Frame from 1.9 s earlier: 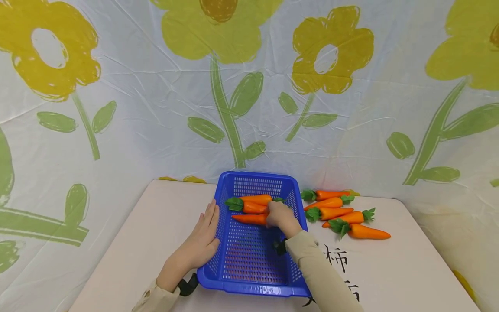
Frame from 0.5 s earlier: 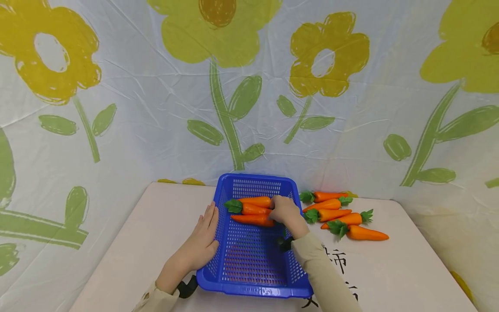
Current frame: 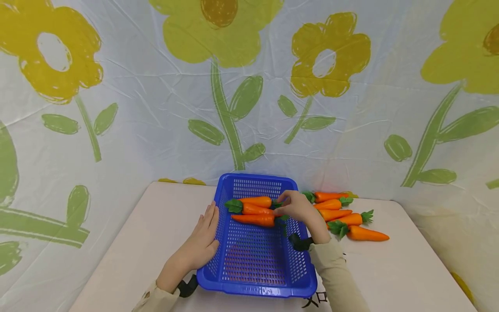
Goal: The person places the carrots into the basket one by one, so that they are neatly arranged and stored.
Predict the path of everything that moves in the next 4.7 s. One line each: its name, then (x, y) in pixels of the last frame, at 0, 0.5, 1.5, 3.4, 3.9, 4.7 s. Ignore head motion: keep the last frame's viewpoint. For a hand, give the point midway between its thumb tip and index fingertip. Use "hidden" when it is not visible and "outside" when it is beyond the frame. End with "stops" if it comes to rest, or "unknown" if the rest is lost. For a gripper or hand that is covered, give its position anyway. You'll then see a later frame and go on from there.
orange toy carrot with green leaves: (362, 234) (362, 234) (362, 234) (358, 239) (355, 239) (351, 239)
right hand: (278, 208) (302, 201) (384, 218) (379, 246) (380, 251) (374, 250)

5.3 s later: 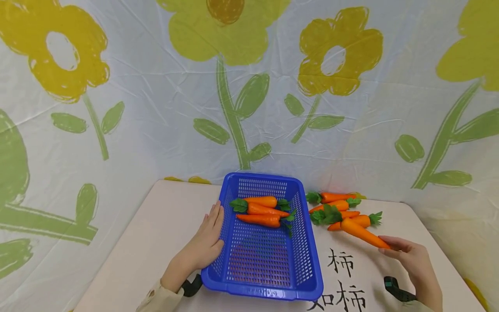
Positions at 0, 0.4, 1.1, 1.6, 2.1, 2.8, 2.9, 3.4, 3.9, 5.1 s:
orange toy carrot with green leaves: (358, 231) (356, 222) (338, 205) (314, 207) (285, 208) (264, 218) (260, 219) (258, 225) stops
right hand: (381, 245) (380, 237) (362, 220) (340, 218) (312, 214) (286, 215) (283, 216) (279, 219) (282, 227) (283, 228)

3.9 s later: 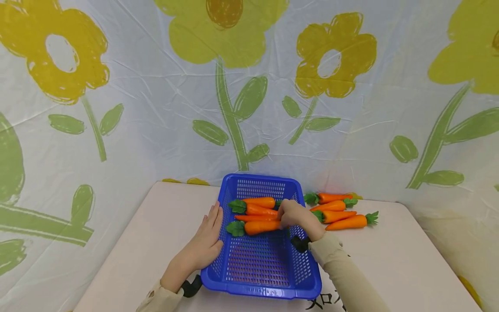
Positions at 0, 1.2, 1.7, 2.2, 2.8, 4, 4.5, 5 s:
orange toy carrot with green leaves: (353, 222) (353, 222) (353, 222) (353, 222) (353, 222) (350, 223) (351, 229) (351, 235)
right hand: (281, 227) (282, 228) (284, 224) (293, 213) (343, 204) (361, 224) unknown

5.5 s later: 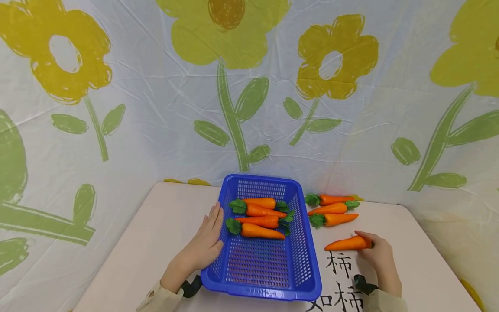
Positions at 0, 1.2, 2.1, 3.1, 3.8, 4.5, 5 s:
orange toy carrot with green leaves: (352, 244) (353, 243) (357, 222) (329, 205) (293, 205) (264, 222) (259, 236)
right hand: (363, 243) (361, 245) (365, 226) (341, 209) (303, 207) (274, 223) (272, 236)

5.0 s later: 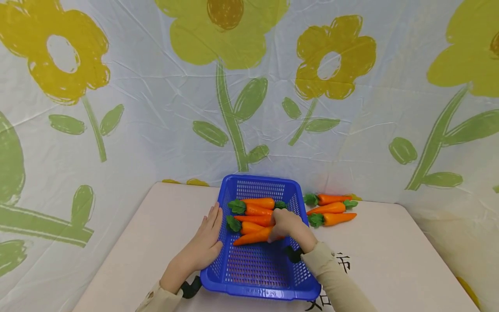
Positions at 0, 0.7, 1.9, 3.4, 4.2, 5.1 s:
orange toy carrot with green leaves: (334, 219) (334, 219) (334, 219) (334, 219) (334, 219) (340, 230)
right hand: (272, 236) (271, 241) (280, 226) (355, 202) (352, 219) (359, 233)

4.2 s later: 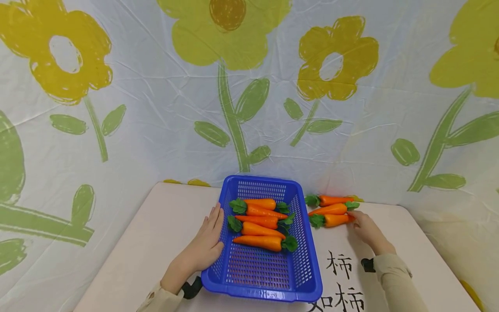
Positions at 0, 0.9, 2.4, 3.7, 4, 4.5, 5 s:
orange toy carrot with green leaves: (336, 220) (341, 231) (342, 238) (350, 226) (346, 216) (330, 205) (305, 205)
right hand: (354, 221) (360, 234) (366, 247) (374, 236) (372, 227) (358, 216) (334, 214)

